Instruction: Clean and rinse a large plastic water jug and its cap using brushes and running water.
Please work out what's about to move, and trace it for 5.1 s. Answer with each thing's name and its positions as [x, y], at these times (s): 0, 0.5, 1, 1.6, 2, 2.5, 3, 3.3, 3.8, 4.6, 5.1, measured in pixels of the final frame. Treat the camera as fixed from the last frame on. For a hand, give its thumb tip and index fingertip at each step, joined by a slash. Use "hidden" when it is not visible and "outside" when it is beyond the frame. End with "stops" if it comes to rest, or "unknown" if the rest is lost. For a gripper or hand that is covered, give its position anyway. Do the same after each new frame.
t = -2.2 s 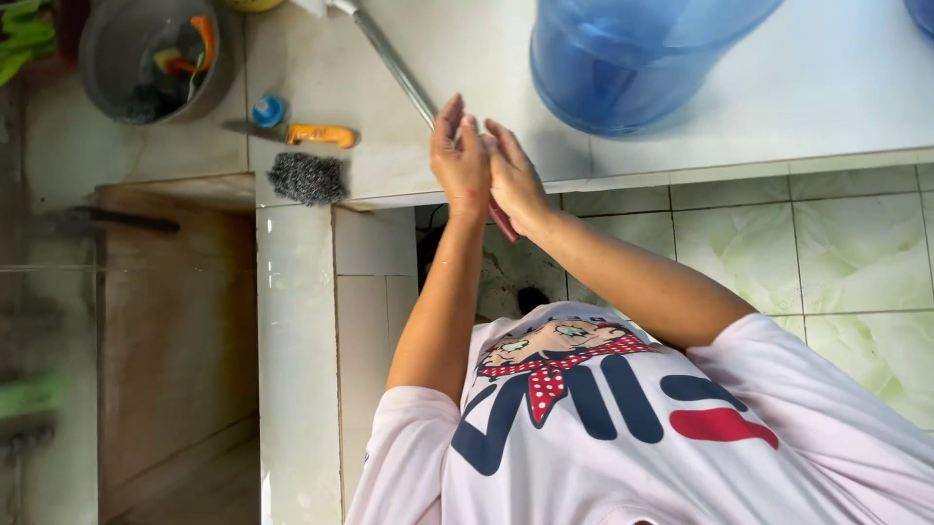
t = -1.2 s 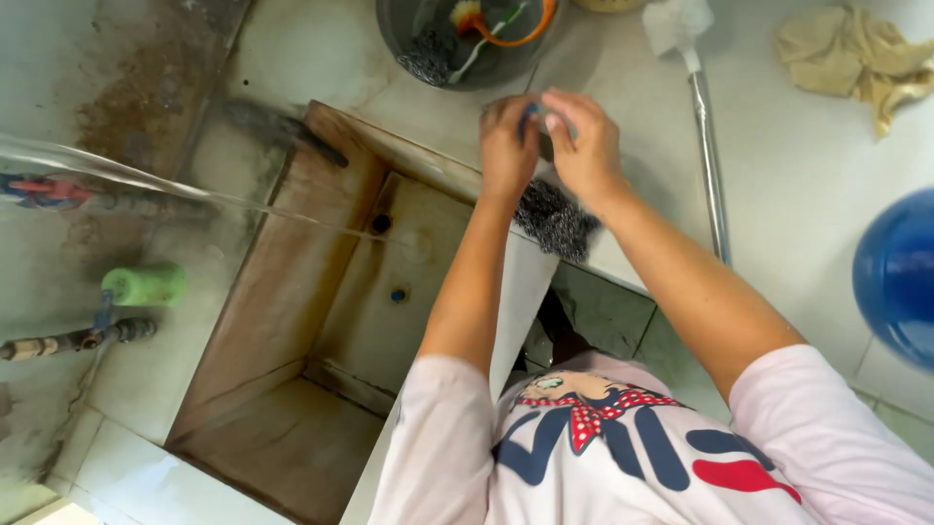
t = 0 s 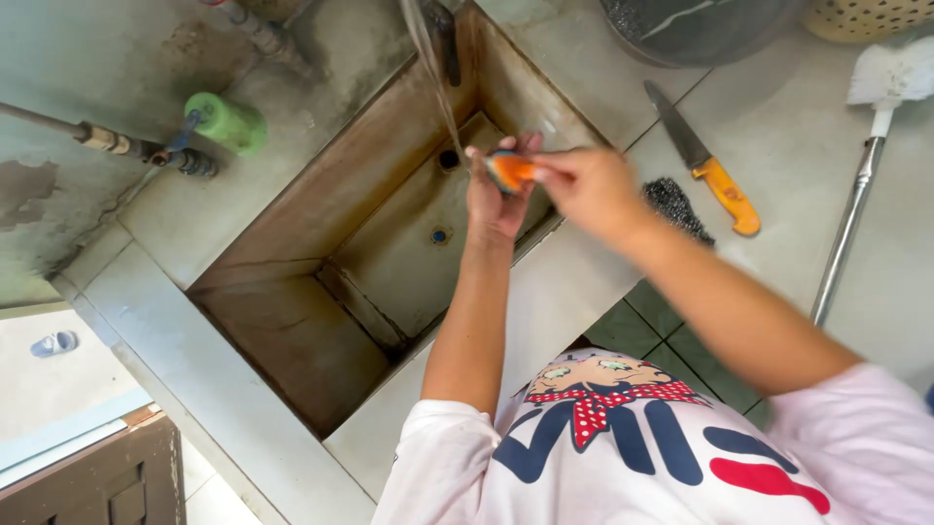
blue plastic jug cap: [499, 169] [454, 171] [458, 186] [414, 183] [423, 171] [451, 171] [454, 173] [417, 175] [448, 182] [434, 183] [428, 188]
orange scrub brush: [522, 172] [486, 202] [428, 188] [452, 239] [462, 222] [435, 184] [469, 173] [474, 202] [402, 189] [390, 191] [372, 191]
left hand: [465, 153]/[506, 144] [422, 158]/[467, 136] [403, 158]/[442, 148] [367, 156]/[404, 167] [375, 147]/[412, 155] [425, 135]/[442, 133] [424, 141]/[446, 137] [372, 153]/[414, 169] [395, 150]/[430, 151] [384, 136]/[403, 142] [367, 156]/[402, 138]
right hand: [547, 157]/[547, 143] [499, 194]/[494, 175] [453, 202]/[449, 181] [463, 235]/[455, 219] [471, 226]/[463, 208] [467, 197]/[459, 180] [492, 177]/[487, 160] [496, 214]/[486, 198] [434, 207]/[424, 190] [430, 211]/[415, 193] [414, 209]/[400, 194]

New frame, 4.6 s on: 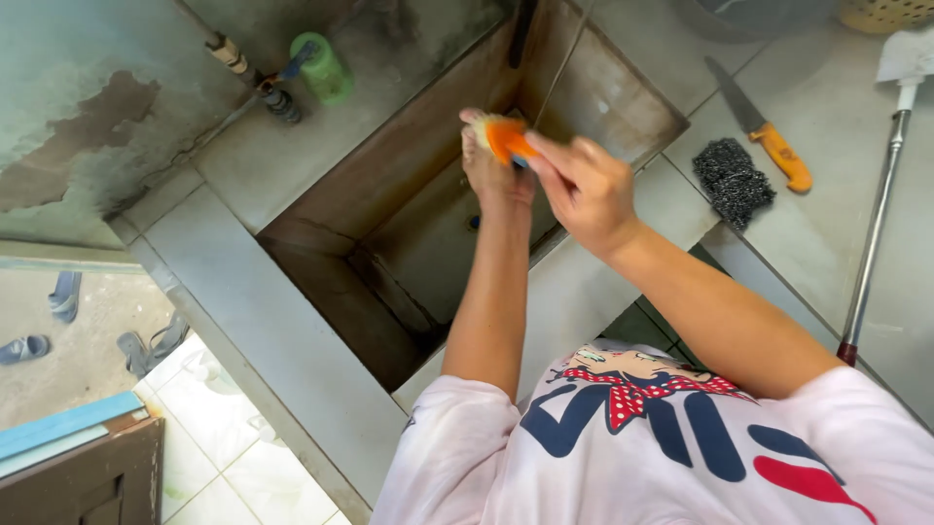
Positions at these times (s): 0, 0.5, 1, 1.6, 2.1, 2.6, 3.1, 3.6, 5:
blue plastic jug cap: [518, 159] [515, 162] [486, 156] [492, 132] [496, 138] [504, 147] [508, 141] hidden [499, 129]
orange scrub brush: [511, 140] [502, 133] [520, 150] [530, 149] [577, 137] [517, 115] [504, 105] [528, 121] [537, 143]
left hand: [472, 111]/[486, 122] [454, 127]/[487, 117] [443, 133]/[484, 122] [456, 117]/[506, 97] [440, 108]/[492, 134] [433, 111]/[479, 113] [464, 107]/[494, 101] [452, 107]/[494, 108] [462, 107]/[492, 108]
right hand: [542, 168]/[538, 143] [534, 159]/[531, 138] [539, 158]/[534, 138] [559, 148]/[551, 130] [591, 139]/[586, 126] [554, 131]/[548, 110] [546, 126]/[541, 105] [560, 139]/[557, 117] [568, 140]/[563, 121]

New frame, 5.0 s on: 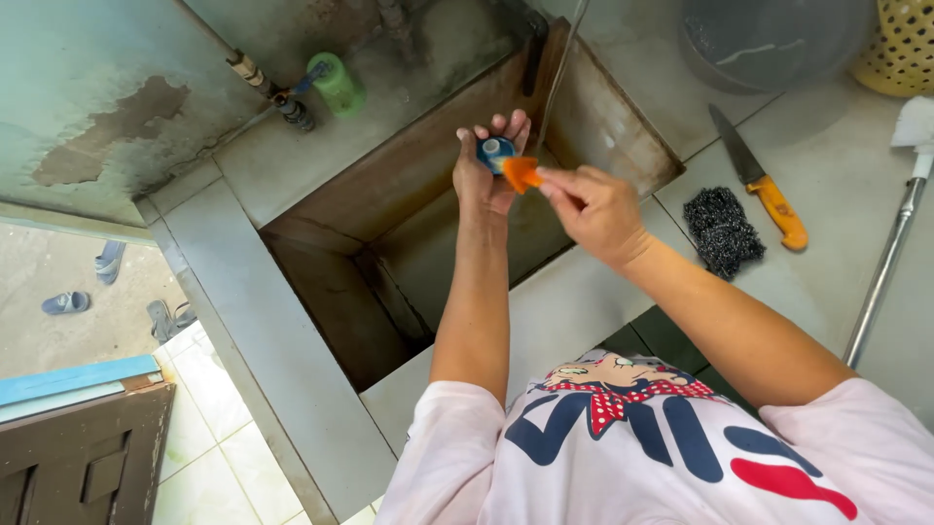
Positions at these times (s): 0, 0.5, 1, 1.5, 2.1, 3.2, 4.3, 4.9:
blue plastic jug cap: [496, 153] [499, 160] [498, 154] [519, 144] [516, 136] [574, 128] [554, 125] [630, 99]
orange scrub brush: [522, 174] [586, 140] [531, 148] [572, 147] [564, 136] [692, 89] [639, 155] [736, 7]
left hand: [462, 130]/[490, 134] [470, 143]/[491, 142] [487, 137]/[498, 130] [483, 126]/[528, 128] [472, 113]/[515, 127] [544, 108]/[578, 114] [499, 101]/[561, 112] [624, 55]/[651, 73]
right hand: [553, 173]/[549, 155] [589, 156]/[583, 143] [572, 153]/[569, 135] [587, 161]/[588, 143] [589, 155]/[587, 139] [701, 106]/[699, 96] [639, 169]/[642, 154] [726, 48]/[729, 29]

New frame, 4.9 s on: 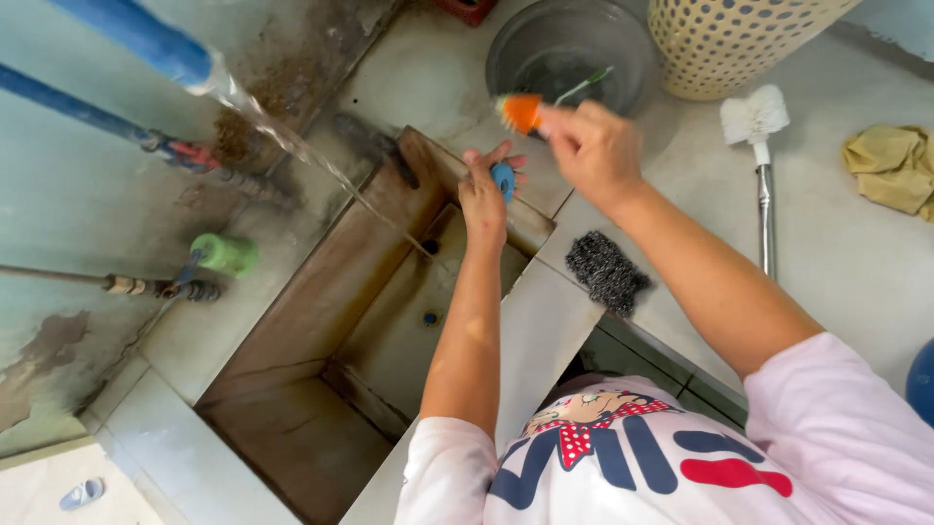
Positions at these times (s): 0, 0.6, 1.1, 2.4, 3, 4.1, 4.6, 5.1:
blue plastic jug cap: [502, 181] [483, 183] [461, 215] [423, 247] [409, 249] [410, 264] [393, 261] [398, 252]
orange scrub brush: [525, 112] [566, 72] [577, 77] [602, 93] stops
white and green toothbrush: [582, 86] [582, 86] [570, 77] [447, 284] [400, 305] [424, 296] [404, 303] [402, 293]
left hand: [476, 152]/[512, 149] [446, 162]/[468, 165] [439, 199]/[446, 199] [368, 245]/[428, 222] [355, 251]/[410, 241] [370, 247]/[437, 247] [334, 251]/[379, 241] [342, 250]/[384, 242]
right hand: [549, 128]/[543, 113] [569, 108]/[564, 104] [604, 90]/[604, 89] [502, 264]/[492, 261] [464, 306]/[460, 306] [484, 269]/[490, 264] [459, 272]/[468, 266] [465, 277]/[472, 277]

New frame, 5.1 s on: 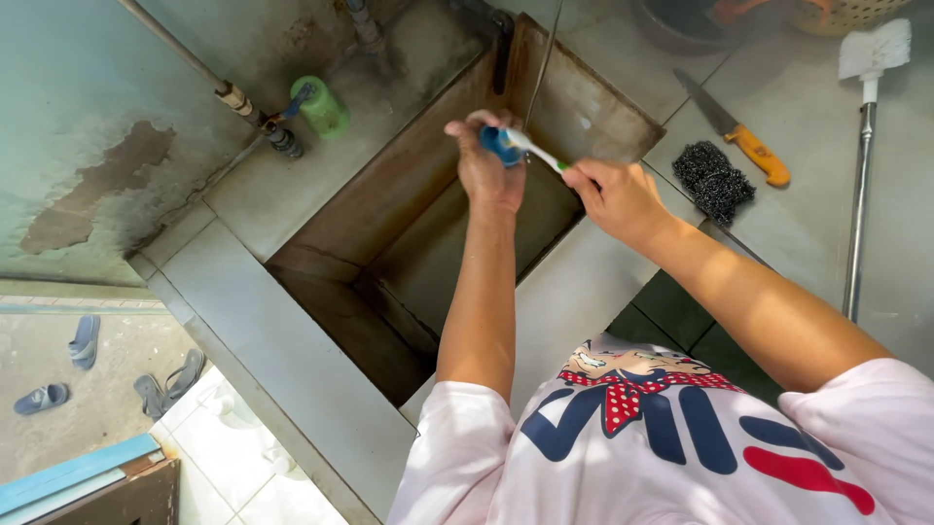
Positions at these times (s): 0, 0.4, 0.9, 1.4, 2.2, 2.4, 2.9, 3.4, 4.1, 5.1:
blue plastic jug cap: [501, 144] [498, 150] [490, 166] [498, 165] [515, 145] [519, 146] [488, 160] [468, 136] [476, 134] [495, 133]
white and green toothbrush: [541, 153] [527, 167] [544, 150] [509, 200] [524, 165] [544, 164] [667, 46] stops
left hand: [444, 128]/[489, 130] [446, 124]/[498, 130] [431, 136]/[504, 151] [446, 136]/[506, 142] [488, 122]/[521, 127] [500, 118]/[528, 134] [456, 131]/[480, 143] [437, 129]/[445, 117] [455, 133]/[484, 125] [485, 144]/[479, 121]
right hand: [573, 177]/[576, 181] [555, 184]/[561, 185] [578, 154]/[588, 155] [534, 212]/[538, 234] [558, 173]/[567, 190] [593, 158]/[599, 163] [556, 109]/[542, 105] [459, 109]/[462, 122] [486, 135]/[468, 121] [509, 139]/[498, 120]

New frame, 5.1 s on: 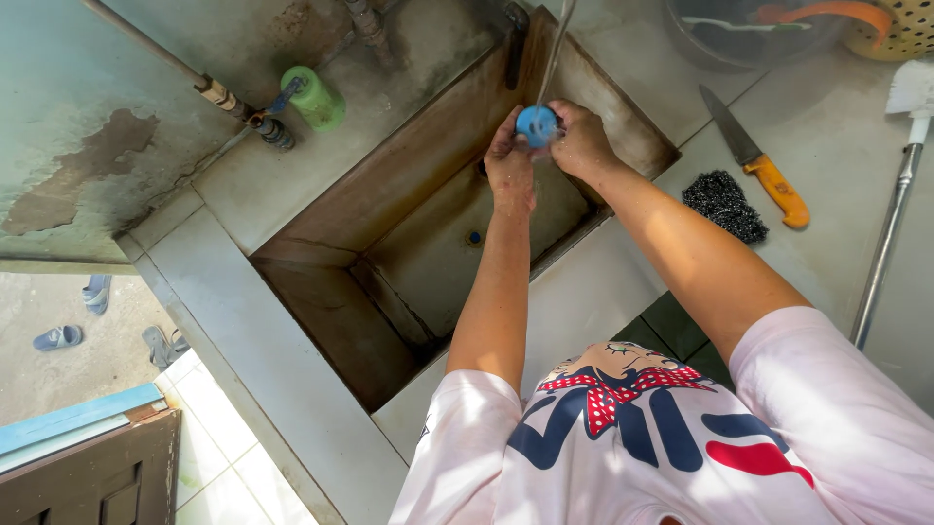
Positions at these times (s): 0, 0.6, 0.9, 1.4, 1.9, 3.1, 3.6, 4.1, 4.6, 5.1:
blue plastic jug cap: [537, 125] [543, 162] [532, 163] [507, 187] [486, 181] [545, 140] [480, 159] [550, 125] [492, 195] [449, 186]
white and green toothbrush: [744, 25] [703, 60] outside [536, 187] [519, 182] [845, 20] [845, 20] [845, 20] [762, 53] [522, 191]
left hand: [524, 136]/[520, 109] [557, 144]/[547, 145] [481, 139]/[543, 136] [481, 152]/[528, 165] [449, 163]/[497, 153] [505, 120]/[557, 111] [425, 149]/[483, 124] [499, 115]/[548, 89] [470, 163]/[498, 178] [387, 162]/[451, 164]
right hand: [553, 134]/[543, 111] [724, 63]/[724, 56] [709, 50]/[705, 44] [585, 198]/[558, 175] [549, 206]/[537, 191] [698, 94]/[700, 54] [522, 110]/[519, 126] [587, 113]/[580, 108] [771, 69]/[785, 71] [563, 193]/[550, 185]

